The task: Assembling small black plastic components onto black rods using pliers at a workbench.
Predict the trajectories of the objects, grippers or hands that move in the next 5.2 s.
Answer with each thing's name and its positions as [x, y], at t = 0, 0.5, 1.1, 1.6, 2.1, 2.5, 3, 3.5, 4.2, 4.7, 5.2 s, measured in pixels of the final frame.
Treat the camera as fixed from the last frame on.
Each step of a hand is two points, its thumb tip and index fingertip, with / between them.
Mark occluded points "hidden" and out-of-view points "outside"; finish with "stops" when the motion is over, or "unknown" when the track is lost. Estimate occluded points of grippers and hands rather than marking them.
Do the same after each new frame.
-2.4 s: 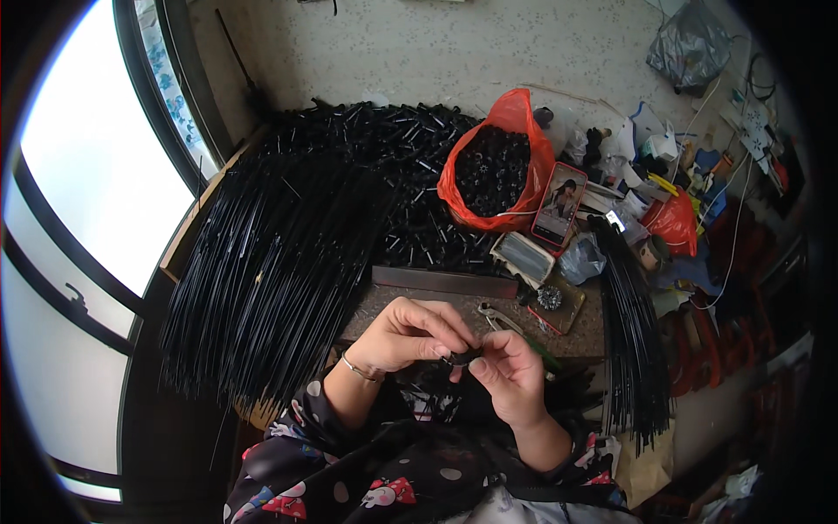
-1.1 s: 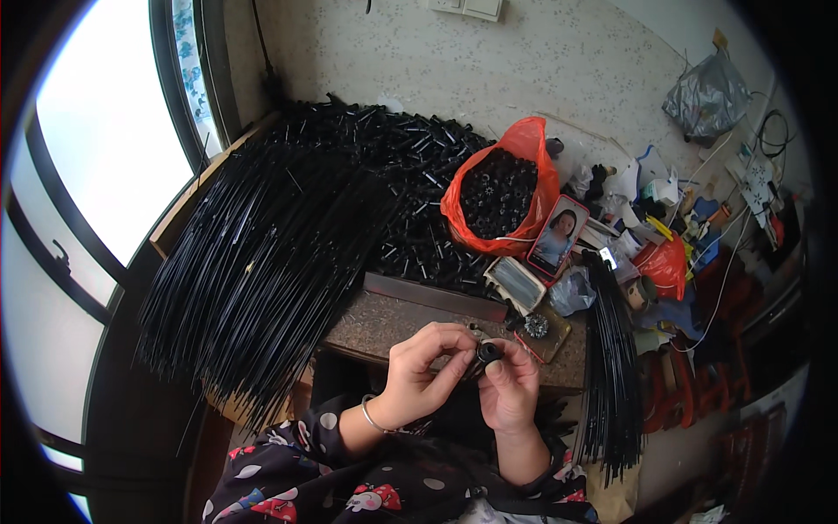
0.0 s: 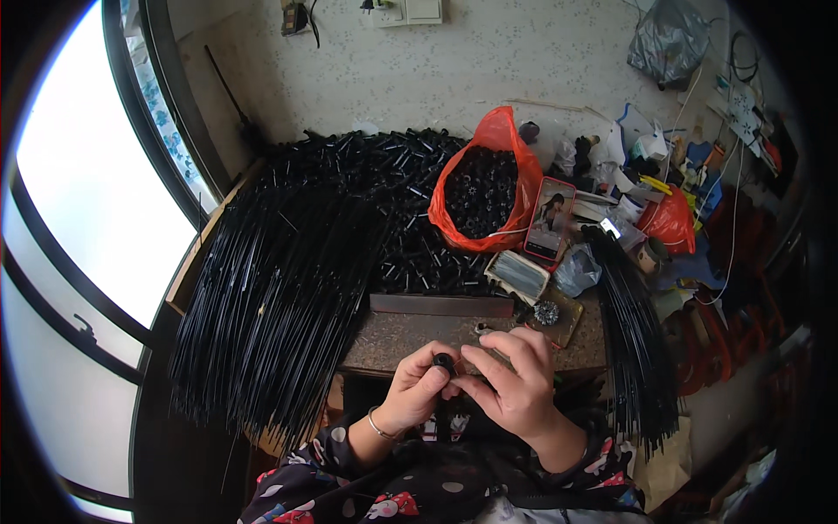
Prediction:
green-handled pliers: [492, 333] [515, 354] [485, 378] [463, 384] [475, 377] [458, 408] [462, 409] [464, 394] [470, 398] [545, 298] [524, 314]
black rod bundle with plastic hub: [445, 365] [395, 364] [402, 352] [391, 359] [394, 357] [405, 358] [406, 346] [407, 347] [418, 350] [407, 351] [419, 351]
left hand: [441, 371]/[460, 367] [425, 367]/[421, 367] [387, 318]/[420, 304] [372, 326]/[417, 313] [376, 325]/[413, 310] [400, 332]/[431, 322] [437, 346]/[442, 326] [458, 388]/[446, 327] [460, 359]/[450, 335] [450, 354]/[436, 321] [460, 356]/[452, 328]
right hand: [466, 377]/[477, 353] [520, 379]/[524, 359] [503, 416]/[512, 403] [499, 435]/[503, 418] [507, 413]/[513, 401] [491, 442]/[466, 440] [473, 451]/[459, 434] [475, 429]/[472, 400] [475, 434]/[460, 417] [540, 328]/[546, 319] [546, 325]/[547, 317]

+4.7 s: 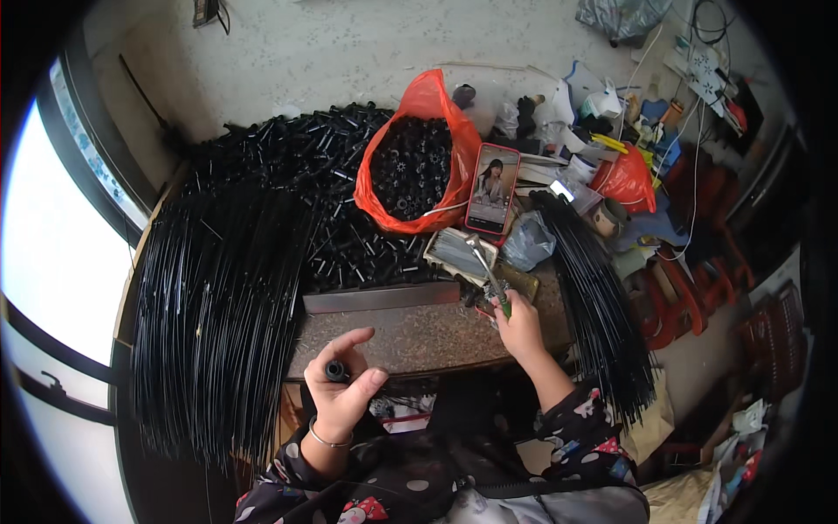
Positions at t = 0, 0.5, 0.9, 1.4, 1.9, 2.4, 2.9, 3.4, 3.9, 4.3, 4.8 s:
green-handled pliers: [492, 279] [472, 297] [555, 254] [495, 329] [483, 343] [492, 390] [408, 407] [421, 404] [407, 409] [404, 408] [414, 347]
black rod bundle with plastic hub: [337, 372] [352, 367] [353, 385] [381, 392] [399, 396] [397, 400] [324, 374] [344, 376] [327, 386] [324, 382] [285, 395]
left hand: [384, 370]/[365, 333] [398, 367]/[385, 336] [402, 384]/[394, 358] [422, 384]/[409, 385] [449, 416]/[421, 348] [443, 426]/[420, 343] [379, 408]/[365, 350] [381, 379]/[366, 360] [375, 387]/[353, 359] [372, 385]/[348, 361] [298, 384]/[321, 374]
right hand: [491, 312]/[496, 302] [498, 306]/[497, 298] [519, 282]/[528, 276] [440, 384]/[453, 366] [419, 394]/[435, 375] [404, 403]/[436, 372] [428, 442]/[410, 422] [438, 432]/[430, 413] [415, 439]/[407, 410] [413, 440]/[403, 407] [422, 365]/[443, 349]

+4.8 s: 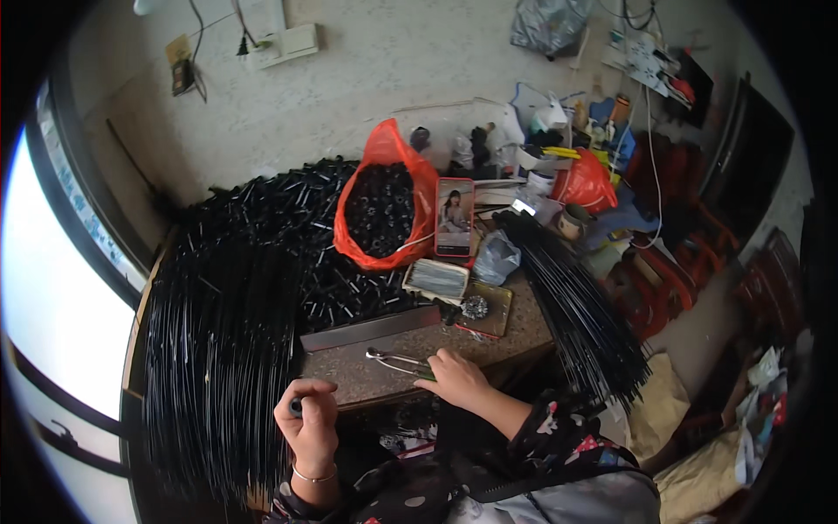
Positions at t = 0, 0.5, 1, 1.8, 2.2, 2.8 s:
green-handled pliers: [409, 367] [425, 360] stops
black rod bundle with plastic hub: [297, 406] [332, 411] [586, 257] [551, 294] hidden hidden
left hand: [307, 394]/[326, 387] [173, 402]/[195, 336] [382, 412]/[381, 398] [226, 362]/[223, 359] [221, 365]/[216, 359] [197, 356]/[188, 361]
right hand: [419, 382]/[437, 367] [433, 433]/[415, 386] [606, 295]/[612, 278] [527, 341]/[531, 318] [414, 375]/[401, 366] [444, 368]/[432, 356]

